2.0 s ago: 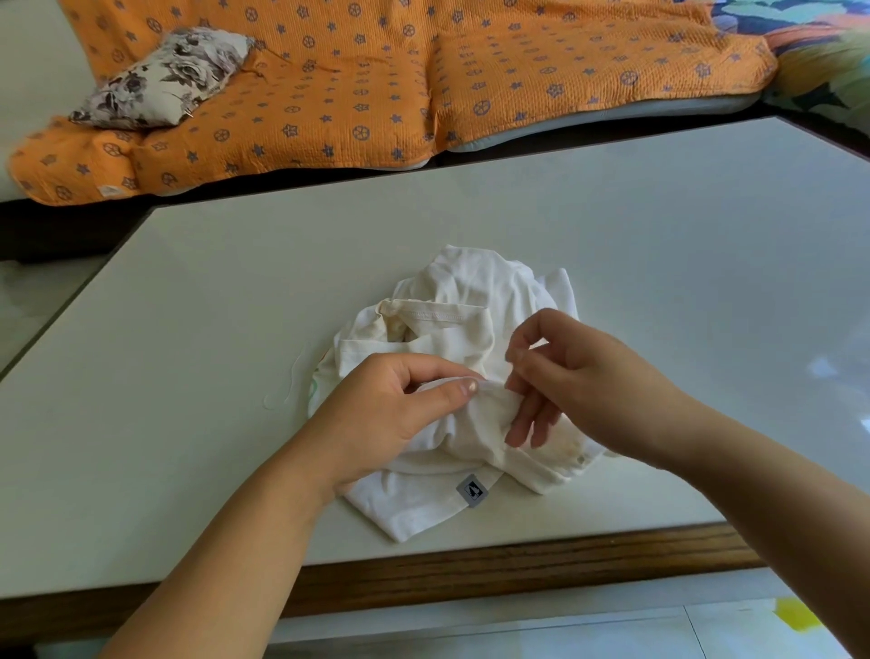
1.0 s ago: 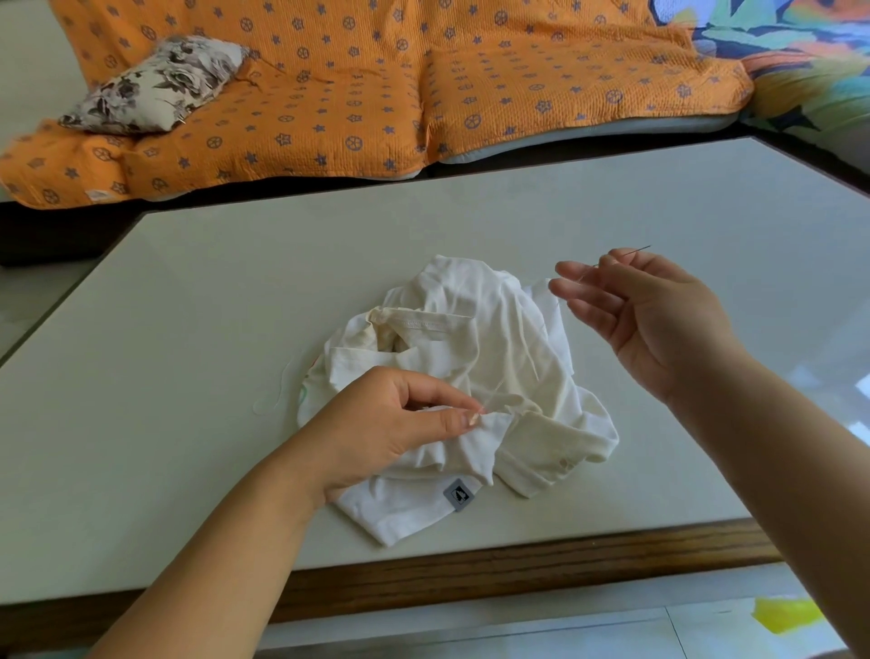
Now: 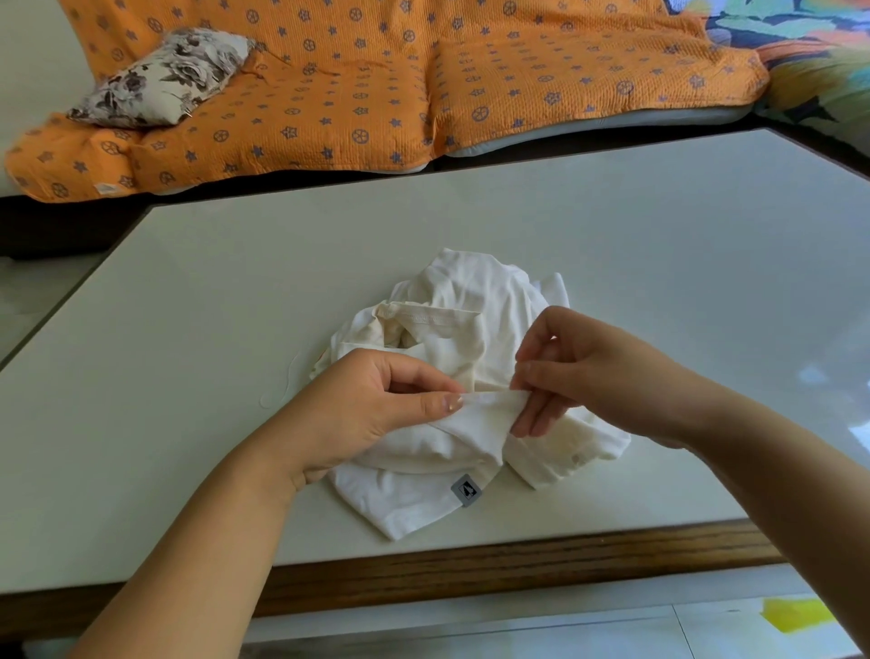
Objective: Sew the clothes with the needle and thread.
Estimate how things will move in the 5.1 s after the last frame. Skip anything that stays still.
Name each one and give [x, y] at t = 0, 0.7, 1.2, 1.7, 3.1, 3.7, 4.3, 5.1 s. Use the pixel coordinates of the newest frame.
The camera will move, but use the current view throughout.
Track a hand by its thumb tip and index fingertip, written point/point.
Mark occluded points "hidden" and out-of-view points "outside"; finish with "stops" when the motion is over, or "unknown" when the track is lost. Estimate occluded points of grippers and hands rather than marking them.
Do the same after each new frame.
sewing needle with white thread: [517, 361] [491, 380] [472, 388] [479, 394] [475, 372] [472, 382] [552, 291] [504, 349]
left hand: [456, 409]/[466, 400] [470, 402]/[473, 401] [463, 392]/[466, 384] [452, 389]/[463, 386] [472, 383]/[476, 385] [476, 400]/[482, 398] [479, 406]/[486, 401] [471, 397]/[480, 394]
right hand: [525, 369]/[528, 369] [503, 386]/[503, 386] [502, 394]/[476, 399] [505, 400]/[488, 405] [488, 386]/[482, 392] [487, 384]/[464, 390] [552, 291]/[542, 294] [505, 351]/[505, 351]

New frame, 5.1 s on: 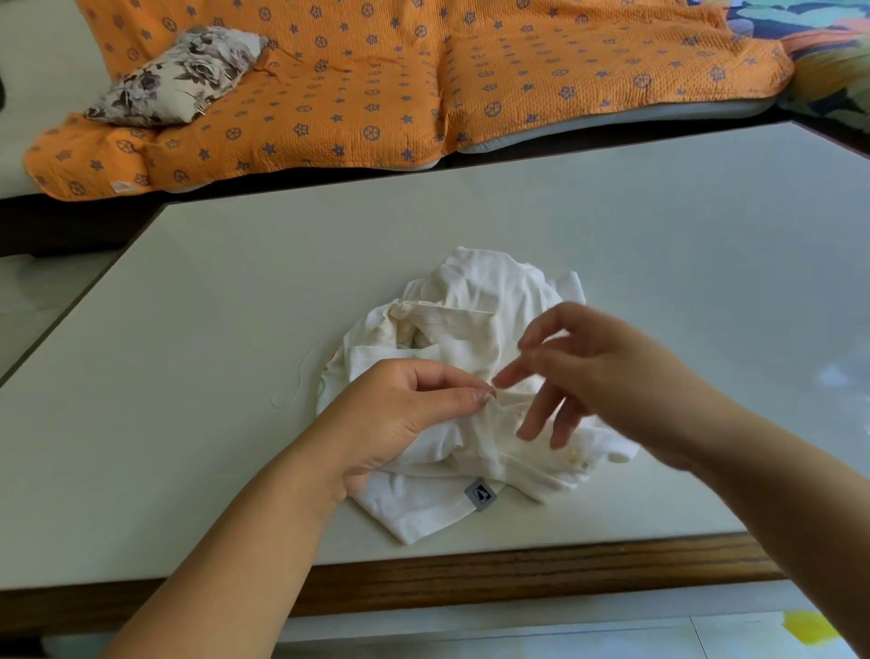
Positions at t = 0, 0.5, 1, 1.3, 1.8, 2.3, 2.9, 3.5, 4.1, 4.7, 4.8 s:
sewing needle with white thread: [522, 351] [524, 367] [482, 388] [477, 391] [475, 393] [485, 383] [492, 370] [606, 262] [530, 315] [488, 387] [486, 393]
left hand: [487, 400]/[497, 397] [466, 407]/[473, 399] [464, 386]/[472, 381] [462, 382]/[470, 381] [466, 387]/[474, 385] [476, 392]/[479, 382] [483, 401]/[502, 388] [492, 402]/[506, 396] [485, 403]/[497, 396] [465, 392]/[474, 391] [465, 392]/[473, 390]
right hand: [524, 352]/[524, 352] [535, 366]/[528, 373] [494, 388]/[494, 402] [486, 395]/[486, 411] [489, 397]/[485, 409] [492, 385]/[491, 406] [498, 368]/[493, 383] [591, 272]/[583, 278] [539, 328]/[534, 336] [519, 397]/[493, 397] [519, 404]/[492, 405]

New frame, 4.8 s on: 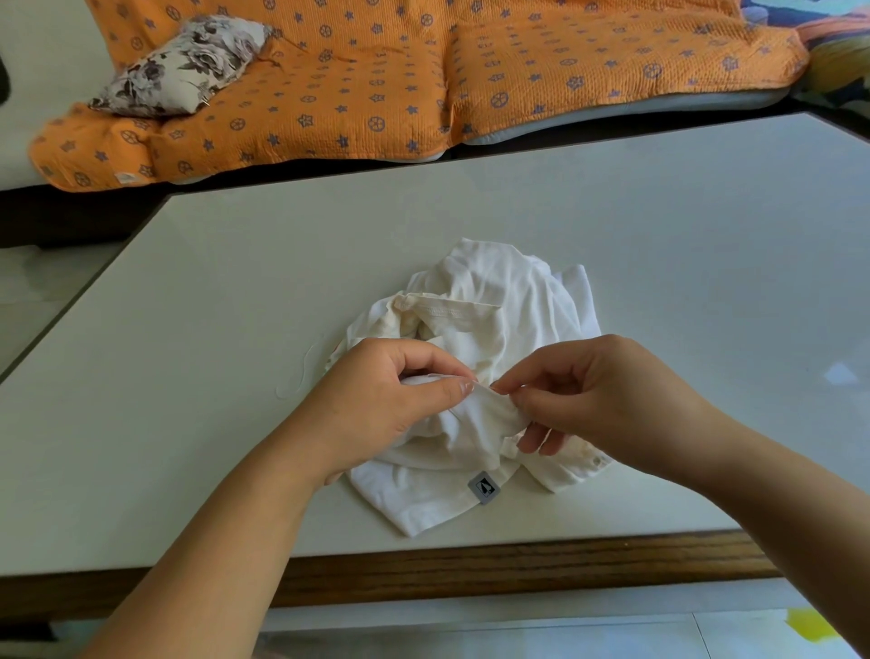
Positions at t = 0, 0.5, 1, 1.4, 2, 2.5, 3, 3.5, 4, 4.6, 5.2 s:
sewing needle with white thread: [489, 386] [489, 391] [489, 391] [486, 394] [489, 393] [490, 383] [488, 383] [515, 366] [626, 278] [523, 357] [572, 300]
left hand: [468, 385]/[476, 383] [469, 383]/[477, 381] [468, 382]/[476, 379] [471, 382]/[479, 380] [483, 392]/[492, 391] [474, 382]/[484, 383] [486, 396]/[495, 400] [488, 389]/[493, 391] [474, 383]/[484, 388] [494, 388]/[501, 390] [504, 384]/[510, 384]
right hand: [523, 398]/[496, 398] [518, 398]/[493, 401] [516, 398]/[495, 402] [512, 399]/[491, 407] [500, 399]/[487, 407] [504, 390]/[497, 399] [500, 393]/[485, 387] [535, 331]/[532, 343] [628, 272]/[619, 274] [521, 351]/[523, 372] [577, 306]/[576, 315]

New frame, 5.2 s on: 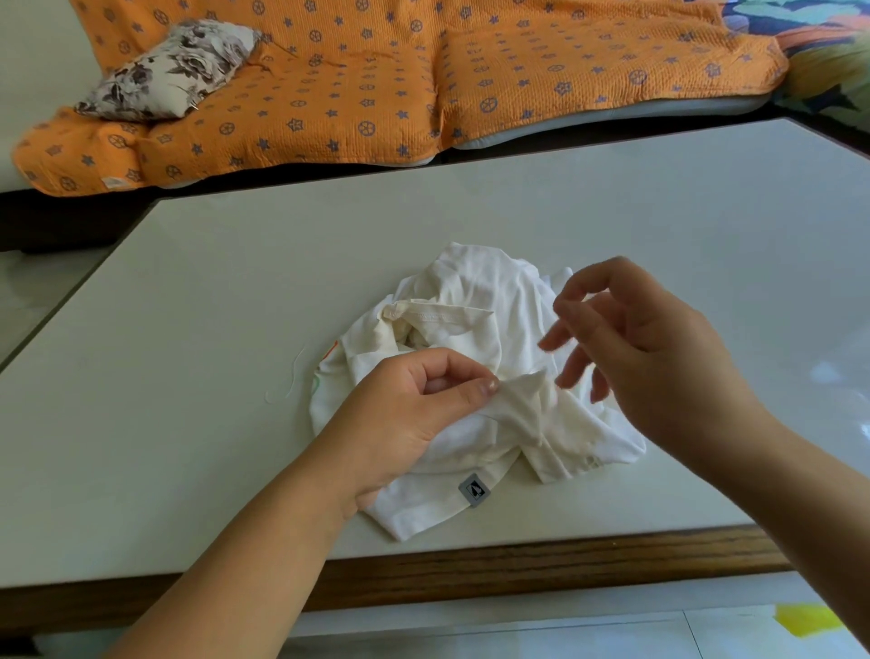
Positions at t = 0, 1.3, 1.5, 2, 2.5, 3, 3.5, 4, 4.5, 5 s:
sewing needle with white thread: [557, 303] [490, 391] [495, 392] [501, 382] [529, 351] [612, 260] [614, 249] [548, 342] [498, 376] [496, 383]
left hand: [492, 386]/[498, 387] [483, 381]/[490, 377] [489, 388]/[496, 382] [493, 395]/[509, 377] [504, 396]/[525, 386] [508, 408]/[528, 402] [502, 409]/[522, 402] [485, 390]/[495, 387] [478, 382]/[484, 381] [476, 381]/[484, 386]
right hand: [562, 308]/[561, 318] [514, 396]/[500, 401] [505, 391]/[504, 409] [500, 385]/[509, 396] [537, 335]/[528, 349] [599, 267]/[591, 273] [604, 264]/[596, 274] [556, 340]/[553, 354] [529, 378]/[507, 386] [522, 385]/[501, 394]

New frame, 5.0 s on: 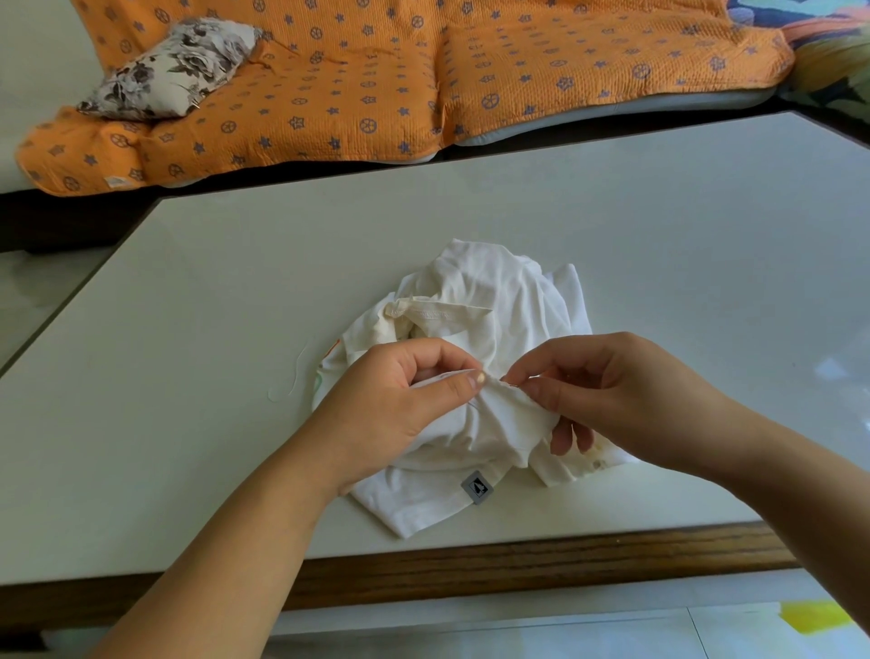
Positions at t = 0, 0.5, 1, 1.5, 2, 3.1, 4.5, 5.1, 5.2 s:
sewing needle with white thread: [499, 380] [501, 380] [490, 375] [580, 291] [638, 244] [513, 364] [488, 396] [497, 372] [501, 367]
left hand: [479, 378]/[487, 383] [485, 384]/[490, 385] [503, 394]/[503, 394] [490, 386]/[497, 388] [489, 387]/[500, 386] [467, 380]/[474, 387] [482, 391]/[492, 394] [491, 394]/[506, 377] [491, 396]/[508, 381]
right hand: [526, 382]/[505, 392] [520, 382]/[504, 391] [512, 381]/[485, 377] [583, 293]/[570, 301] [616, 264]/[617, 254] [520, 369]/[514, 376] [500, 399]/[496, 416] [501, 388]/[502, 387] [501, 382]/[496, 373]

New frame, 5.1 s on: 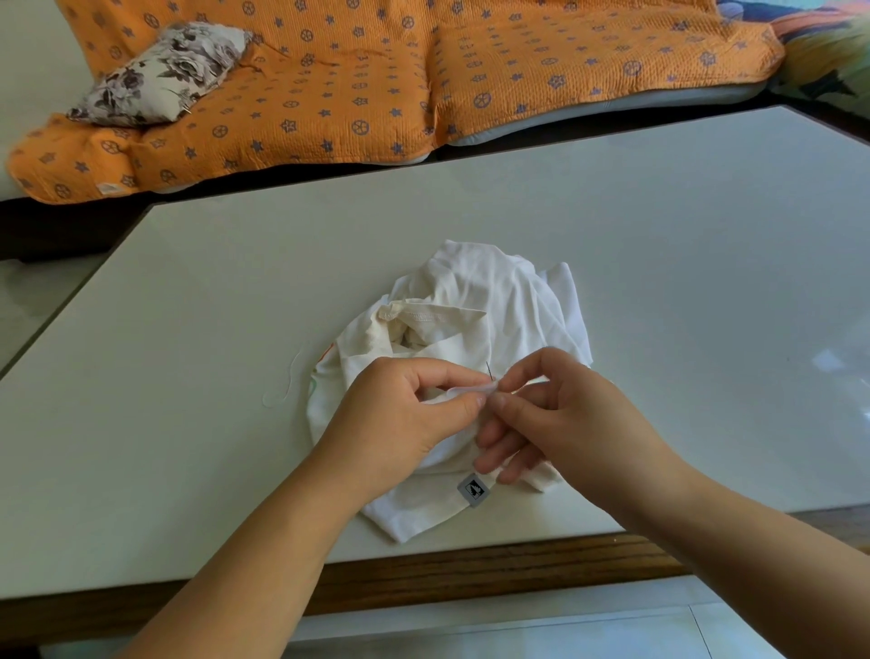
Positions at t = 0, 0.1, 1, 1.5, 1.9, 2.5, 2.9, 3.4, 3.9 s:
sewing needle with white thread: [491, 374] [494, 369] [619, 230] [612, 241] [663, 235] [516, 347] [489, 387] [493, 385] [491, 397]
left hand: [485, 396]/[500, 378] [485, 398]/[501, 383] [491, 407]/[513, 400] [491, 413]/[511, 411] [489, 423]/[510, 423] [480, 405]/[485, 394] [462, 390]/[475, 389] [481, 421]/[485, 402] [471, 406]/[476, 403]
right hand: [495, 390]/[495, 389] [494, 384]/[489, 374] [605, 243]/[596, 247] [599, 256]/[591, 256] [643, 253]/[632, 250] [526, 367]/[511, 371] [518, 391]/[494, 398] [524, 388]/[499, 393] [521, 396]/[494, 402]

